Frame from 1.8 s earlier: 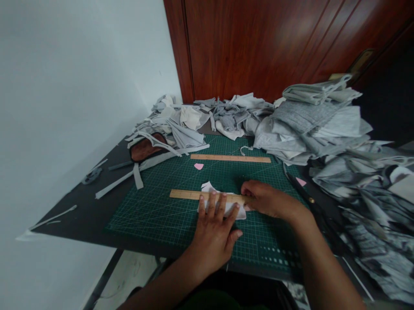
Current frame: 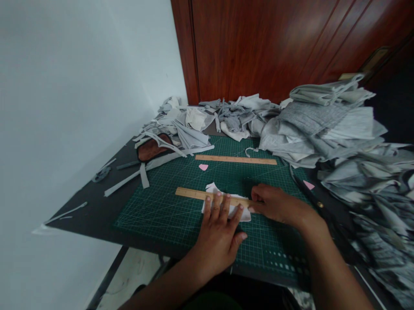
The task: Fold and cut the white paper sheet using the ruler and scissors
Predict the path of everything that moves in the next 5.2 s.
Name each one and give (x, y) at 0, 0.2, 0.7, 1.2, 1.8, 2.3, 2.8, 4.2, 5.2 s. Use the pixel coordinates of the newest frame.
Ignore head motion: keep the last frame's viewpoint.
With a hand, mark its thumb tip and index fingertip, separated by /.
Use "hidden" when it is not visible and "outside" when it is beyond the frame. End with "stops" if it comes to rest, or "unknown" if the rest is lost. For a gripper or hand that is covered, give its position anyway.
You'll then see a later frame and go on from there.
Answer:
right hand: (253, 206)/(257, 207) (252, 206)/(256, 206) (252, 206)/(255, 206) (256, 210)/(257, 206) (265, 210)/(263, 207) (264, 210)/(262, 207) (250, 205)/(251, 206) (249, 204)/(250, 205) (264, 206)/(259, 199)

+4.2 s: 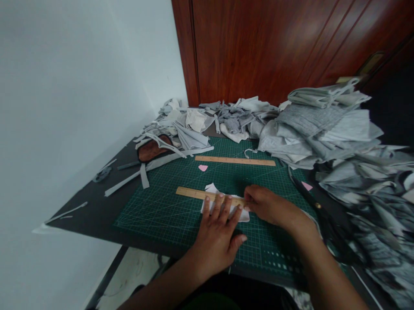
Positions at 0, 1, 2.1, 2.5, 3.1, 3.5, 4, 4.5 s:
white paper piece: (224, 205) (224, 204) (224, 205) (216, 200) (222, 200) (222, 208) stops
pink tailor's chalk: (203, 168) (203, 168) (203, 168) (203, 168) (203, 168) (202, 168) (206, 184) (208, 191)
left hand: (244, 238)/(243, 208) (244, 238)/(243, 208) (245, 239)/(243, 209) (245, 241)/(244, 211) (241, 235)/(245, 210) (250, 249)/(241, 210) (252, 252)/(241, 211) (254, 257)/(244, 213)
right hand: (248, 204)/(248, 206) (262, 206)/(257, 199) (262, 213)/(259, 205) (225, 202)/(224, 188) (199, 247)/(194, 229) (199, 169)/(192, 166) (204, 186)/(200, 186) (208, 192)/(205, 195)

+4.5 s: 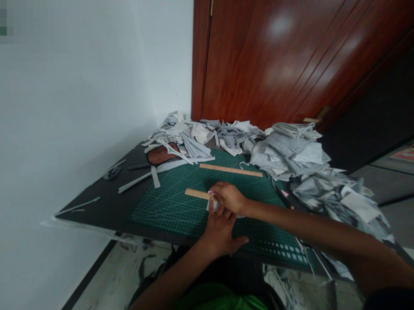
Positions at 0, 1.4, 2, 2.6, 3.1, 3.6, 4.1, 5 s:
wooden ruler: (224, 201) (226, 201) (225, 201) (227, 201) (227, 200) (229, 180) (233, 183) (233, 183)
white paper piece: (223, 206) (226, 205) (226, 205) (226, 203) (226, 203) (226, 203) (228, 206) (234, 215)
pink tailor's chalk: (211, 194) (219, 192) (234, 197) (251, 201) (256, 198) (260, 195) (264, 192) (264, 192)
left hand: (250, 242)/(242, 210) (254, 246)/(239, 206) (254, 246)/(240, 207) (254, 246)/(240, 209) (253, 246)/(242, 208) (248, 236)/(240, 213) (238, 220)/(237, 225) (236, 234)/(246, 225)
right hand: (213, 193)/(210, 195) (225, 196)/(223, 199) (236, 199)/(237, 203) (255, 202)/(252, 206) (260, 190)/(259, 186) (253, 195)/(252, 195) (292, 216)/(290, 208) (309, 219)/(309, 215)

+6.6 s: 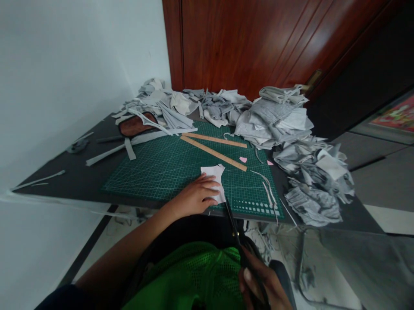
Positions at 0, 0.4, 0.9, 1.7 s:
left hand: (216, 204)/(221, 200) (218, 204)/(221, 201) (217, 205)/(220, 201) (217, 203)/(219, 188)

